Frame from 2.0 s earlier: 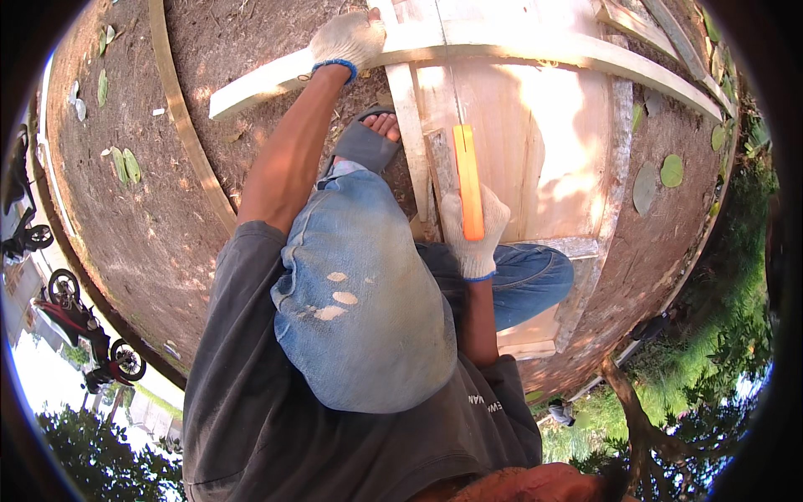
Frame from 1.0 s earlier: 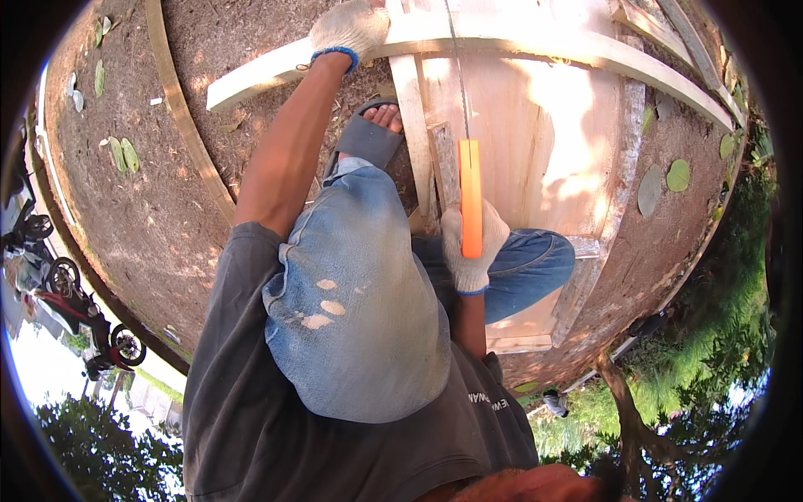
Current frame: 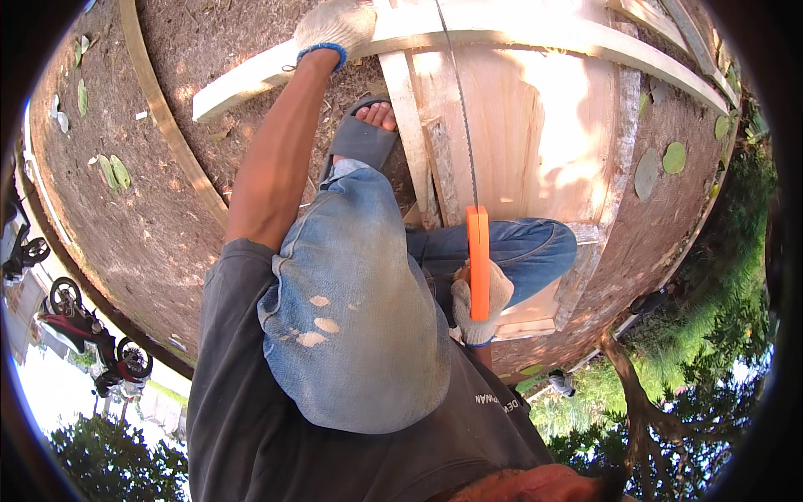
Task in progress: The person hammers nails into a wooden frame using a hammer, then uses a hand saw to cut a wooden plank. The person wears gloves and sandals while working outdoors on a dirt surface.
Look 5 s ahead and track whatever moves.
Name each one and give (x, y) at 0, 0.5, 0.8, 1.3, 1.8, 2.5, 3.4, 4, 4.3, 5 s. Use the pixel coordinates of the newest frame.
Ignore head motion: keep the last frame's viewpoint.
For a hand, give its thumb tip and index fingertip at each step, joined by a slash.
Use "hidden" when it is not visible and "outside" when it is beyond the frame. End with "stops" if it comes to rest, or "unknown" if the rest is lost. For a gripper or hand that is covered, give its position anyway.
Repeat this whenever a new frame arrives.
hand saw with orange handle: (477, 215) (480, 197) (478, 230) (478, 263) (467, 243) (464, 169) (462, 213) (464, 163) (470, 245) (461, 140)
long pale wooden plank: (467, 26) (471, 28) (466, 26) (478, 24) (440, 28) (458, 29) (448, 31) (457, 31) (458, 38) (459, 30)
left hand: (364, 3)/(347, 14) (374, 1)/(354, 15) (368, 2)/(352, 18) outside/(354, 5) outside/(350, 4) outside/(343, 19) outside/(341, 21) outside/(346, 18) outside/(349, 14) (358, 1)/(343, 28)
right hand: (455, 251)/(463, 247) (454, 241)/(462, 240) (456, 274)/(464, 275) (450, 298)/(462, 300) (436, 282)/(452, 279) (440, 225)/(451, 229) (440, 251)/(449, 253) (445, 233)/(458, 233) (444, 266)/(452, 266) (444, 210)/(454, 208)

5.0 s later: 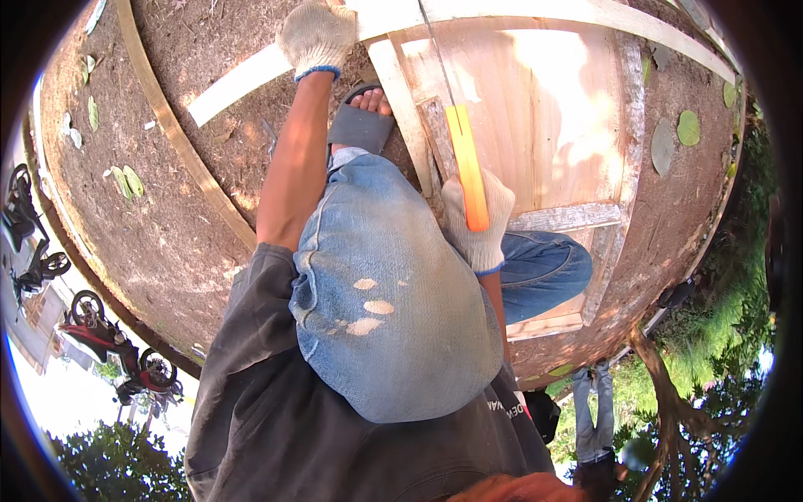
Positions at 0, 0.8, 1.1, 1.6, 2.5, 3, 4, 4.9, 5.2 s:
hand saw with orange handle: (457, 114) (450, 74) (443, 46) (427, 45) (429, 24) (429, 105) (425, 163) (429, 143) (415, 192)
long pale wooden plank: (445, 9) (466, 1) outside outside outside (460, 29) (461, 21) (420, 5) (404, 2)
left hand: outside/(331, 21) (340, 56)/(319, 27) (318, 16)/outside (311, 10)/outside (326, 33)/(291, 19) (322, 40)/(292, 21) (316, 43)/(301, 8) (321, 40)/(302, 13) (323, 37)/(299, 12)
right hand: (446, 189)/(457, 186) (442, 132)/(451, 133) (429, 101)/(438, 104) (407, 103)/(417, 104) (398, 96)/(414, 96) (400, 169)/(409, 171) (396, 236)/(409, 239) (383, 221)/(407, 222) (377, 265)/(398, 262)

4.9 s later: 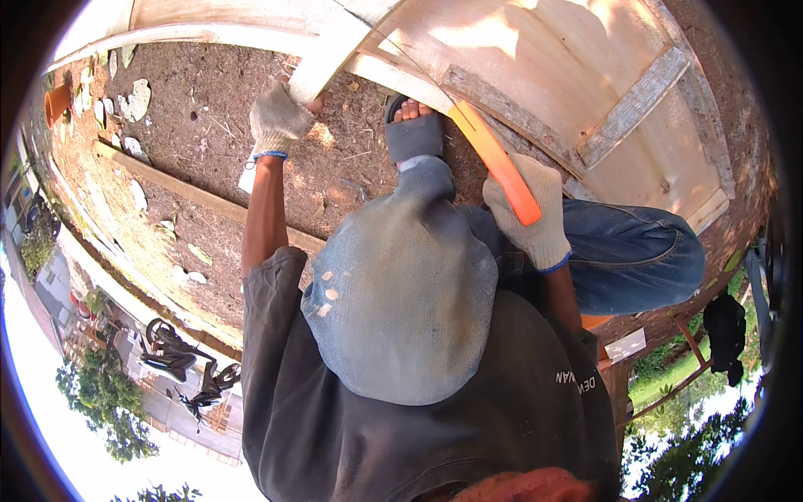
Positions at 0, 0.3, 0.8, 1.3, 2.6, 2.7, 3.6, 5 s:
hand saw with orange handle: (463, 113) (481, 163) (546, 135) (501, 131) (448, 82) (526, 163) (476, 100) (429, 64)
long pale wooden plank: (361, 15) (350, 23) (346, 26) outside outside outside outside (423, 18)
left hand: (325, 100)/(292, 93) (324, 97)/(290, 94) (336, 93)/(305, 89) (317, 127)/(279, 116) (314, 130)/(285, 118) (316, 131)/(288, 118) (305, 141)/(285, 125) (302, 162)/(303, 131)
right hand: (473, 206)/(496, 194) (488, 248)/(506, 235) (543, 218)/(551, 218) (535, 210)/(544, 200) (481, 157)/(492, 153) (524, 195)/(532, 194) (489, 152)/(501, 152) (444, 126)/(444, 116)

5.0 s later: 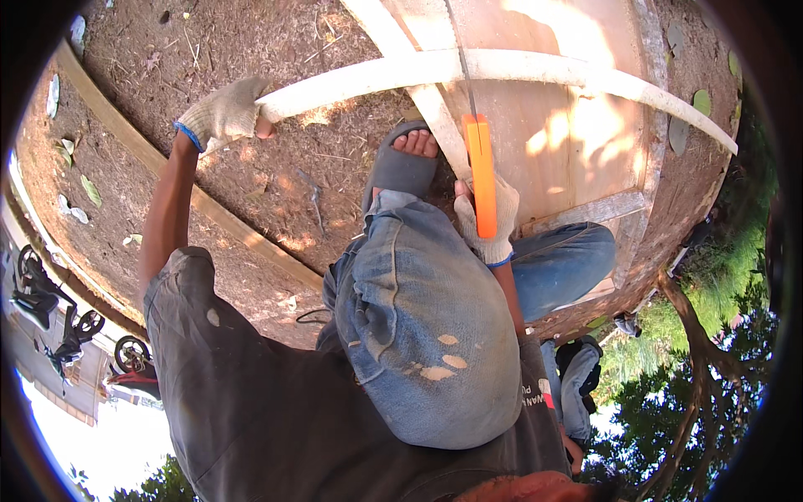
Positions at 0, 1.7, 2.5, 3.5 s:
hand saw with orange handle: (476, 123) (496, 178) (485, 166) (498, 176)
long pale wooden plank: (483, 64) (481, 40) (478, 27) (469, 24)
left hand: (267, 138)/(277, 95) (375, 84)/(318, 83) (372, 75)/(313, 82) (365, 60)/(316, 84)
right hand: (455, 185)/(461, 177) (484, 228)/(490, 223) (478, 217)/(483, 214) (488, 224)/(492, 224)

